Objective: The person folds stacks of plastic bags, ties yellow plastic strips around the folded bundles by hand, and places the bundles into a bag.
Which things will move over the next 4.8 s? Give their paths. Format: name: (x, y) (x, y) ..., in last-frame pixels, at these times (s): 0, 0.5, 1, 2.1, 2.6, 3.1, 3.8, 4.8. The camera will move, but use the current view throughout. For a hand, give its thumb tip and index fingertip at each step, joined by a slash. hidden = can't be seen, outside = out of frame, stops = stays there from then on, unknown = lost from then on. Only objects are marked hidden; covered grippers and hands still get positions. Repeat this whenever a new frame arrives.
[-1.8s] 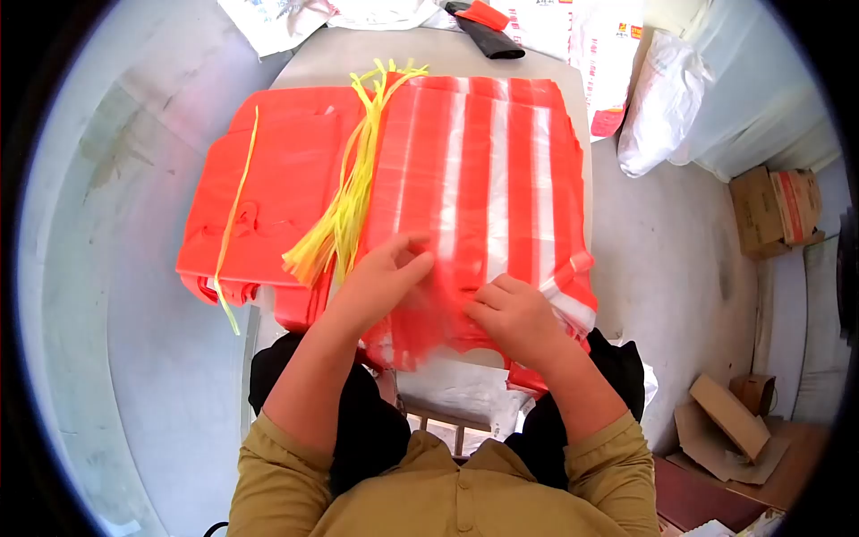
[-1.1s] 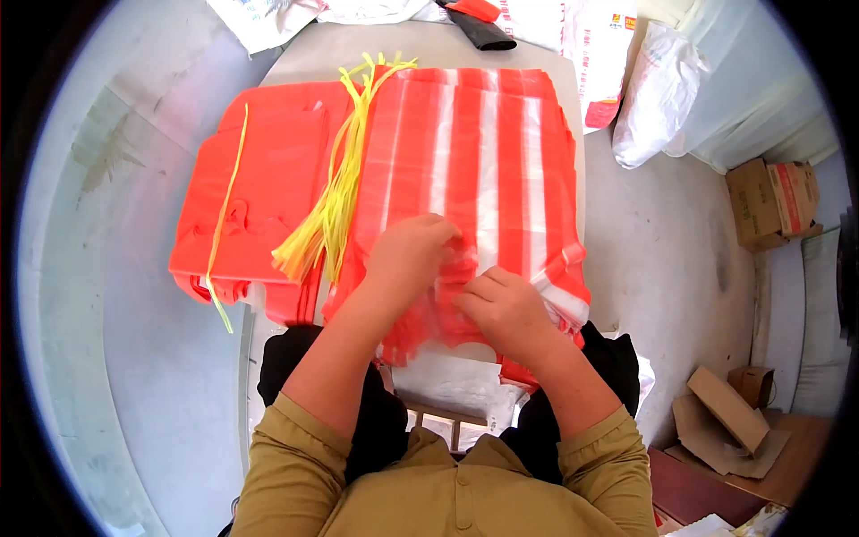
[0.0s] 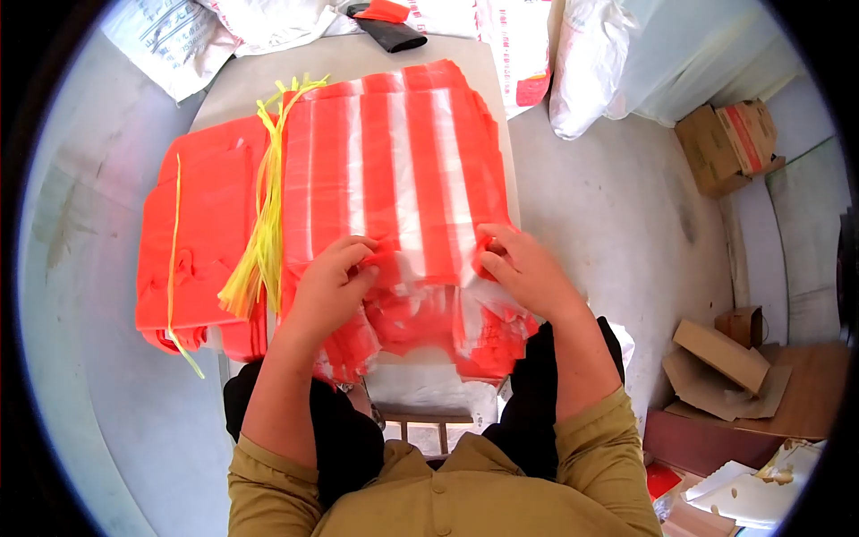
bundle of red and white striped plastic bags: (387, 183) (389, 186) (383, 186) (376, 181) (376, 179) (377, 176) (376, 176) (375, 227)
left hand: (372, 270)/(373, 260) (369, 266)/(373, 249) (373, 297)/(380, 283) (369, 305)/(378, 292) (363, 295)/(381, 280) (374, 270)/(371, 258) (359, 277)/(370, 247) (319, 304)/(312, 305)
right hand: (489, 256)/(487, 229) (483, 297)/(469, 278) (451, 264)/(440, 263) (405, 258)/(396, 230) (391, 261)/(381, 232) (415, 258)/(401, 241) (409, 277)/(387, 252) (418, 275)/(430, 277)

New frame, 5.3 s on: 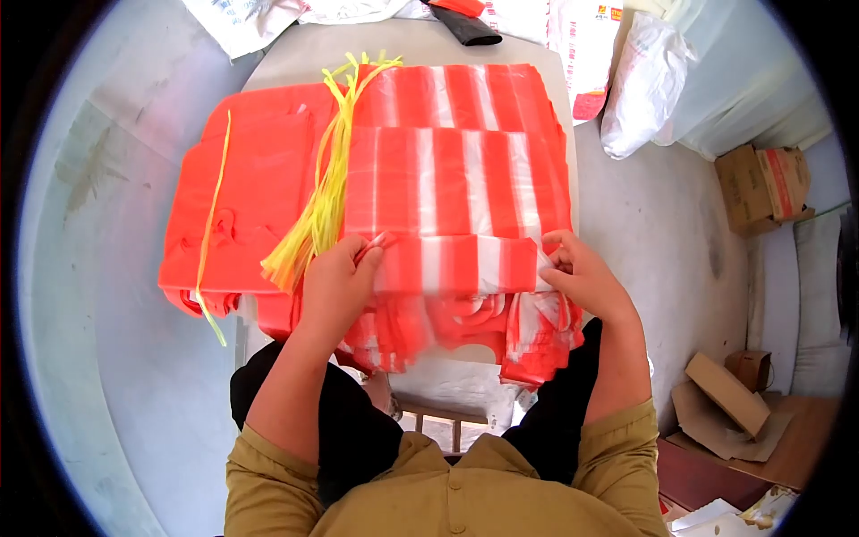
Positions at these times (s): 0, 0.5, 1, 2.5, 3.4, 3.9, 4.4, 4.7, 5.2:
bundle of red and white striped plastic bags: (452, 211) (454, 211) (456, 212) (453, 229) (454, 227) (462, 243) (459, 220) (464, 216) (513, 250)
left hand: (378, 249)/(366, 257) (361, 250)/(349, 245) (369, 300)/(374, 253) (355, 231)/(345, 238) (386, 276)/(394, 229) (369, 248)/(357, 220) (418, 247)/(439, 210) (410, 233)/(419, 205) (473, 296)/(474, 258)
right hand: (545, 272)/(543, 249) (544, 262)/(539, 260) (541, 291)/(535, 257) (551, 224)/(556, 219) (517, 273)/(497, 231) (557, 244)/(555, 207) (490, 244)/(470, 209) (525, 233)/(507, 203) (567, 209)/(571, 173)

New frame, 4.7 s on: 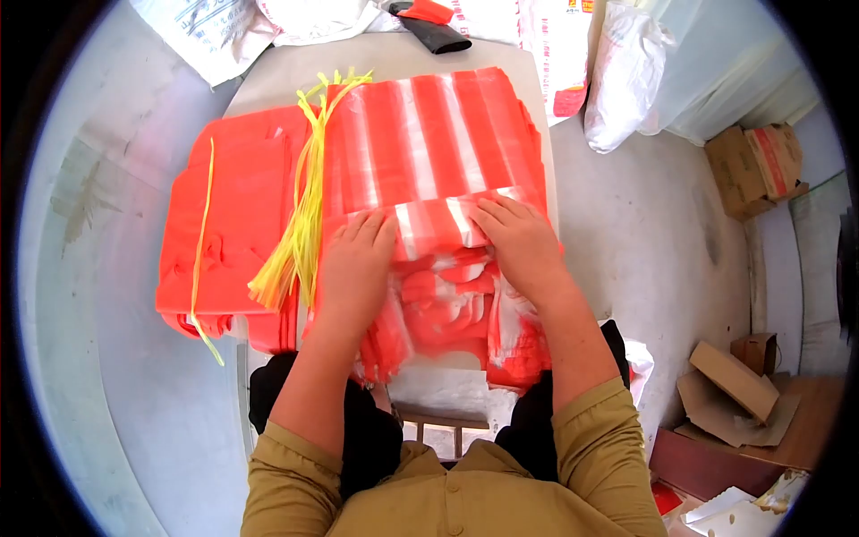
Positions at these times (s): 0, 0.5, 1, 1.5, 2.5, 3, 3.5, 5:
bundle of red and white striped plastic bags: (435, 226) (481, 257) (478, 265) (479, 266) (478, 266) (478, 263) (478, 266) (489, 265)
left hand: (383, 247)/(389, 219) (446, 304)/(447, 267) (443, 320)/(446, 251) (441, 321)/(447, 254) (448, 325)/(462, 268) (443, 327)/(458, 274) (440, 328)/(450, 280) (464, 371)/(493, 333)
right hand: (499, 238)/(477, 210) (532, 211)/(532, 173) (521, 249)/(534, 220) (516, 264)/(523, 234) (505, 247)/(482, 217) (555, 181)/(527, 169) (471, 246)/(473, 210) (489, 267)/(518, 216)

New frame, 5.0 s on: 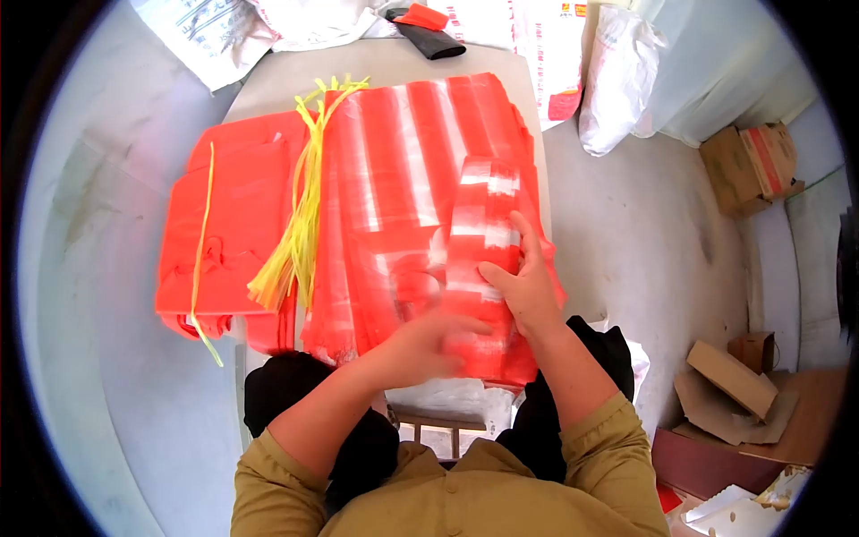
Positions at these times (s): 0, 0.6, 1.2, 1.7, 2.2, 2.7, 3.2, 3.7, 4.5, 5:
bundle of red and white striped plastic bags: (482, 264) (472, 271) (514, 257) (514, 257) (435, 261) (421, 251) (420, 255) (420, 255) (437, 263) (434, 256)
yellow plastic tie strip: (199, 252) (199, 252) (228, 247) (425, 224) (405, 223) (437, 234) (427, 231) (434, 248) (476, 250) (469, 240)
left hand: (458, 368)/(486, 331) (241, 262)/(236, 244) (194, 262)/(222, 241) (427, 233)/(469, 241) (425, 253)/(429, 239) (409, 260)/(380, 212) (360, 225)/(365, 212) (359, 262)/(356, 261) (440, 286)/(447, 259) (458, 292)/(466, 254)
right hand: (482, 267)/(510, 217) (479, 270)/(496, 205) (520, 238)/(524, 196) (520, 239)/(539, 193) (472, 272)/(474, 233) (523, 249)/(525, 248) (523, 248)/(524, 249) (533, 240)/(538, 242) (524, 223)/(491, 234) (509, 235)/(489, 227)

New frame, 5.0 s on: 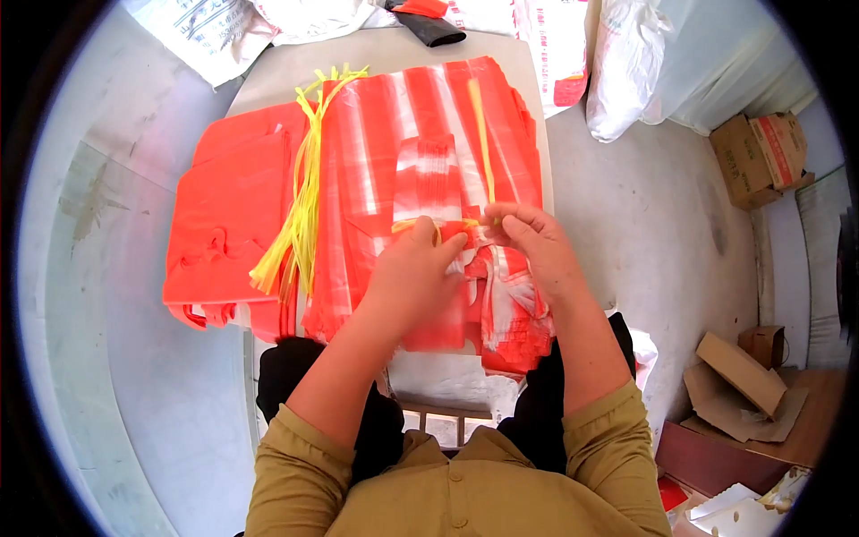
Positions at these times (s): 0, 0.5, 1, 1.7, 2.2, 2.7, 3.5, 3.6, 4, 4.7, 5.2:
yellow plastic tie strip: (466, 223) (460, 222) (427, 224) (431, 236) (424, 233) (412, 235) (437, 239) (444, 236) (426, 229) (436, 244) (431, 245)
left hand: (455, 276)/(463, 238) (436, 251)/(442, 224) (424, 238)/(433, 225) (418, 241)/(420, 229) (389, 237)/(378, 238) (386, 231)/(375, 236) (421, 243)/(428, 209) (420, 240)/(425, 226) (425, 242)/(419, 239) (423, 244)/(419, 244) (403, 247)/(390, 234)
right hand: (505, 216)/(485, 210) (474, 232)/(459, 222) (439, 239)/(434, 232) (437, 249)/(443, 248) (473, 225)/(484, 238) (436, 221)/(444, 242) (429, 241)/(424, 231) (430, 241)/(428, 232) (435, 238)/(424, 222) (444, 257)/(439, 232) (455, 265)/(462, 230)

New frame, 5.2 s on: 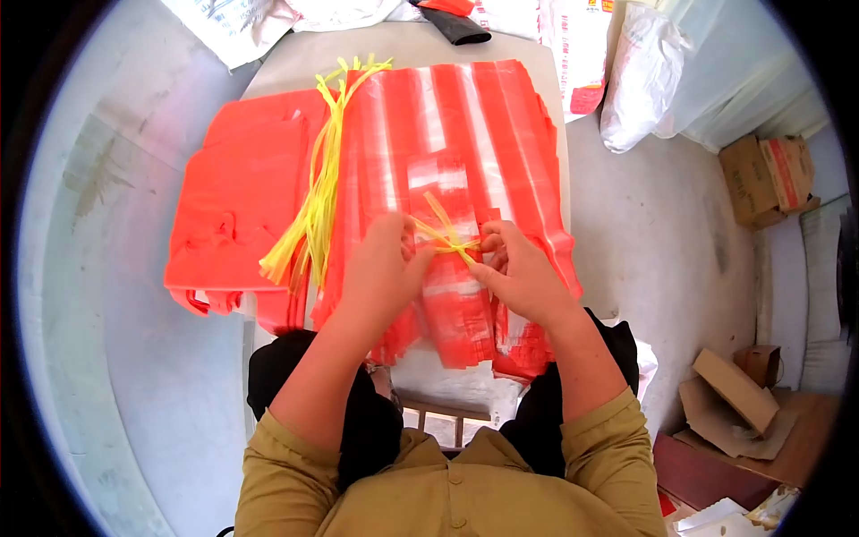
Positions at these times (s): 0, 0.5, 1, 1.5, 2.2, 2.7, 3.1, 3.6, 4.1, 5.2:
bundle of red and white striped plastic bags: (450, 255) (437, 265) (520, 235) (516, 245) (634, 361) (629, 411) (599, 406) (607, 406) (605, 405) hidden
yellow plastic tie strip: (454, 246) (440, 244) (522, 215) (506, 219) (641, 337) (631, 409) (605, 400) hidden hidden hidden
left hand: (426, 245)/(413, 231) (414, 264)/(430, 250) (487, 299)/(481, 262) (502, 306)/(506, 284) (566, 490)/(578, 460) (555, 468)/(551, 472) (555, 469)/(552, 474) (551, 474)/(544, 481) (553, 476)/(548, 482) (422, 444)/(418, 423)
right hand: (476, 268)/(485, 232) (473, 267)/(478, 215) (540, 219)/(571, 171) (499, 225)/(510, 184) (634, 394)/(661, 340) (620, 432)/(632, 409) (594, 419)/(606, 409) (609, 384)/(624, 371) (587, 408)/(603, 395) (662, 367)/(670, 341)

